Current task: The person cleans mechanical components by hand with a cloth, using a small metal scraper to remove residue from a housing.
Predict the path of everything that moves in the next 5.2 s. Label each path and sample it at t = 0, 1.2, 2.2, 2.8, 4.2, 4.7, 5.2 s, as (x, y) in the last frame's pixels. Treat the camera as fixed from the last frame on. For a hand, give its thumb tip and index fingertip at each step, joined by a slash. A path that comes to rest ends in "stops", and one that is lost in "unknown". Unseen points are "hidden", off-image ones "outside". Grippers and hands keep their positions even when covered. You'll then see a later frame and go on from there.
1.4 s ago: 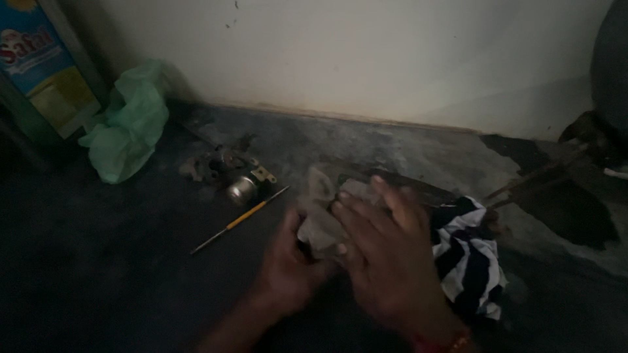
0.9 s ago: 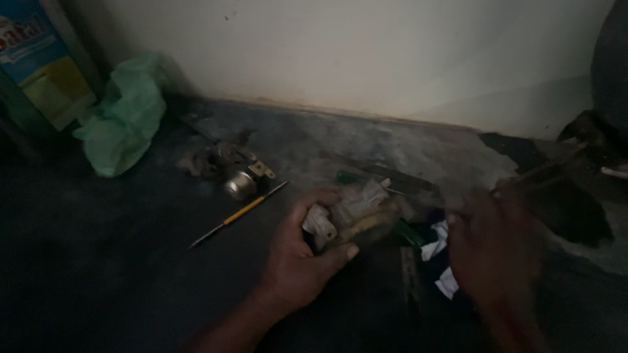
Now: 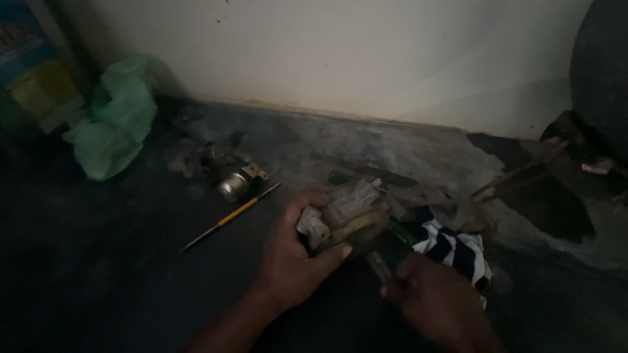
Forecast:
grey metal housing: (343, 216) (342, 221) (349, 227) (369, 244) (358, 234) (348, 215) (334, 207)
flat metal scraper blade: (387, 275) (425, 255) (398, 258) (438, 261) (451, 240) (435, 246) hidden
left hand: (346, 250)/(330, 199) (352, 253)/(327, 196) (348, 255)/(332, 194) (360, 277)/(358, 213) (352, 264)/(345, 201) (359, 249)/(335, 189) (351, 238)/(318, 187)
right hand: (389, 293)/(399, 288) (401, 257)/(407, 255) (388, 248)/(392, 234) (412, 242)/(415, 231) (425, 244)/(431, 241) (433, 243)/(438, 228) (400, 244)/(402, 240)

